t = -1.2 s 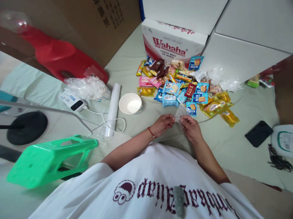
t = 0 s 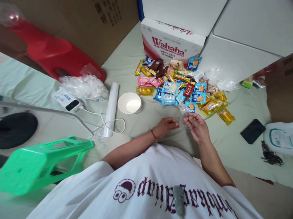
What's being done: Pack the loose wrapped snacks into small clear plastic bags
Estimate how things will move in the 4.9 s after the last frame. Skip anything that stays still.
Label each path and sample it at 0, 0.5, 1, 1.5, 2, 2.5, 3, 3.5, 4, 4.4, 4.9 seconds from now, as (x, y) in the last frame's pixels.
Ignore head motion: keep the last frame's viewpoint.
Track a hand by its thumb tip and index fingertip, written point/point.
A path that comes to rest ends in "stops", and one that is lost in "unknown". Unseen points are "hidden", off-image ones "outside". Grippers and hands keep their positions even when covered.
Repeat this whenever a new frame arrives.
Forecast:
clear plastic wrap sheet: (184, 114) (180, 118) (184, 120) (179, 121) (183, 118) (171, 126) (175, 130) (170, 136) (168, 134) (166, 133) (165, 130)
left hand: (180, 123)/(177, 125) (178, 123)/(176, 123) (174, 117)/(172, 117) (174, 122)/(171, 123) (169, 123)/(164, 126) (169, 117)/(165, 119) (170, 117)/(167, 119) (164, 122)/(165, 116) (163, 120)/(160, 122) (162, 115)/(158, 118) (152, 111)/(150, 114)
right hand: (189, 117)/(190, 115) (189, 122)/(188, 120) (190, 128)/(188, 129) (193, 124)/(194, 124) (209, 122)/(211, 122) (172, 118)/(170, 114) (174, 122)/(172, 116) (168, 120)/(166, 115) (170, 116)/(169, 116) (171, 116)/(170, 115) (186, 145)/(181, 144)

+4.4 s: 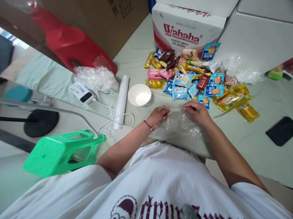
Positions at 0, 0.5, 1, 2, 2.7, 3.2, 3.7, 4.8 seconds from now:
clear plastic wrap sheet: (181, 123) (181, 119) (178, 133) (205, 122) (190, 125) (190, 125) (190, 125) (193, 125)
yellow snack packet: (232, 103) (232, 103) (232, 103) (232, 103) (228, 103) (185, 122) (187, 122) hidden
blue cracker packet: (204, 102) (204, 102) (204, 102) (204, 102) (204, 102) (204, 102) (205, 103) (195, 124)
left hand: (173, 107)/(169, 111) (162, 103)/(160, 106) (152, 126)/(150, 118) (183, 116)/(187, 113) (182, 113)/(185, 104) (180, 110)/(185, 104) (180, 110)/(184, 104) (188, 127)/(195, 122)
right hand: (183, 108)/(182, 108) (201, 141)/(195, 139) (200, 132)/(204, 127) (209, 120)/(208, 121) (227, 100)/(230, 103) (189, 129)/(185, 122) (202, 102)/(207, 99) (195, 108)/(195, 100)

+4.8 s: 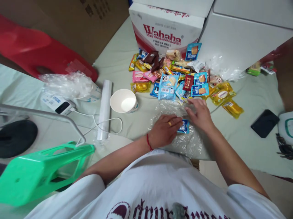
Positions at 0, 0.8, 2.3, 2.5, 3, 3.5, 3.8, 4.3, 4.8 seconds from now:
clear plastic wrap sheet: (179, 130) (171, 129) (179, 133) (178, 132) (167, 120) (169, 118) (173, 117) (179, 118) (183, 123)
blue cracker packet: (184, 127) (178, 121) (180, 124) (179, 124) (175, 121) (174, 122) (174, 122) (176, 124) (181, 126)
left hand: (176, 130)/(183, 124) (174, 133)/(181, 130) (171, 129)/(175, 130) (169, 128)/(175, 130) (159, 120)/(168, 116) (160, 109)/(156, 110) (163, 113)/(161, 113) (173, 113)/(176, 118) (177, 122)/(179, 120)
right hand: (183, 110)/(182, 101) (181, 128)/(173, 125) (179, 147)/(175, 144) (182, 140)/(178, 140) (178, 119)/(176, 120) (178, 120)/(176, 120) (179, 120)/(175, 116) (178, 123)/(174, 126) (186, 127)/(188, 119)

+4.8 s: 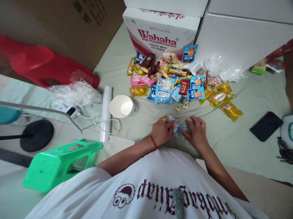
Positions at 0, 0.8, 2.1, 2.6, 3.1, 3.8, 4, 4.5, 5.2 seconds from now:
clear plastic wrap sheet: (177, 128) (178, 119) hidden (274, 70) stops
yellow snack packet: hidden (178, 116) hidden (274, 71) stops
clear plastic wrap sheet: (234, 74) (234, 74) (234, 74) (232, 72) (178, 118) (178, 111) (177, 112) (171, 119) (181, 116)
left hand: (173, 125)/(176, 123) (178, 131)/(181, 129) (146, 127)/(148, 127) (147, 128)/(149, 128) (178, 111)/(173, 116) (165, 105)/(164, 109) (164, 104)/(163, 109) (154, 105)/(153, 107) (159, 103)/(156, 107)
right hand: (182, 130)/(185, 122) (187, 122)/(180, 119) unknown

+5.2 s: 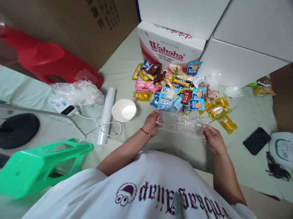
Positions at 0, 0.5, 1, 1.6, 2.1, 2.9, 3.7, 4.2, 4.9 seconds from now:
clear plastic wrap sheet: (180, 125) (176, 126) (168, 138) (182, 138) (186, 138) (177, 138) stops
blue cracker packet: (196, 105) (196, 105) (196, 105) (196, 105) (196, 105) (194, 105) (204, 98) (199, 108) (190, 129)
blue cracker packet: (198, 94) (198, 94) (198, 94) (198, 94) (198, 94) (198, 94) (204, 94) (197, 104) (185, 125)
small light blue snack packet: (179, 103) (179, 103) (179, 103) (179, 103) (179, 103) (179, 103) (179, 103) (181, 106) (178, 125)
left hand: (162, 111)/(158, 114) (164, 115)/(162, 122) (146, 125)/(145, 123) (165, 152)/(168, 151) (173, 130)/(177, 132) (172, 136)/(174, 123) (171, 135)/(174, 124) (171, 135)/(173, 124) (169, 131)/(172, 120)
right hand: (203, 124)/(204, 131) (187, 128)/(186, 129) (183, 119)/(185, 121) (188, 107)/(186, 107) (165, 151)/(161, 142) (198, 108)/(194, 104) (203, 96)/(205, 97) (184, 105)/(181, 105) (194, 126)/(188, 110)

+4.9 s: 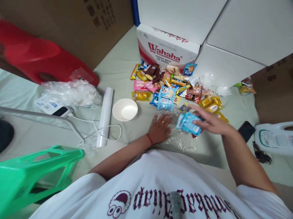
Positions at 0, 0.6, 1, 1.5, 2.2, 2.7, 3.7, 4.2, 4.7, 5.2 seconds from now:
clear plastic wrap sheet: (179, 135) (179, 135) (179, 135) (179, 135) (179, 135) (179, 135) (179, 135) (179, 135) (175, 130) (174, 135)
blue cracker packet: (191, 123) (174, 126) (176, 125) (176, 125) (175, 125) (175, 126) (172, 127) (172, 127) (173, 128) (169, 128)
red snack packet: (184, 97) (184, 97) (189, 137) (197, 136) (200, 115) (200, 115) (204, 117) (175, 127) (174, 127) (172, 126)
left hand: (170, 128)/(172, 118) (165, 124)/(169, 119) (171, 133)/(170, 118) (170, 132)/(172, 121) (170, 132)/(170, 120) (169, 132)/(169, 120) (160, 126)/(163, 121) (151, 124)/(155, 121) (172, 134)/(175, 130) (161, 138)/(167, 136)
right hand: (195, 120)/(189, 106) (176, 123)/(170, 118) (192, 140)/(189, 129) (198, 140)/(195, 132) (181, 124)/(182, 127) (183, 123)/(182, 126) (206, 123)/(206, 114) (181, 132)/(173, 123) (177, 113)/(176, 112) (176, 136)/(169, 135)

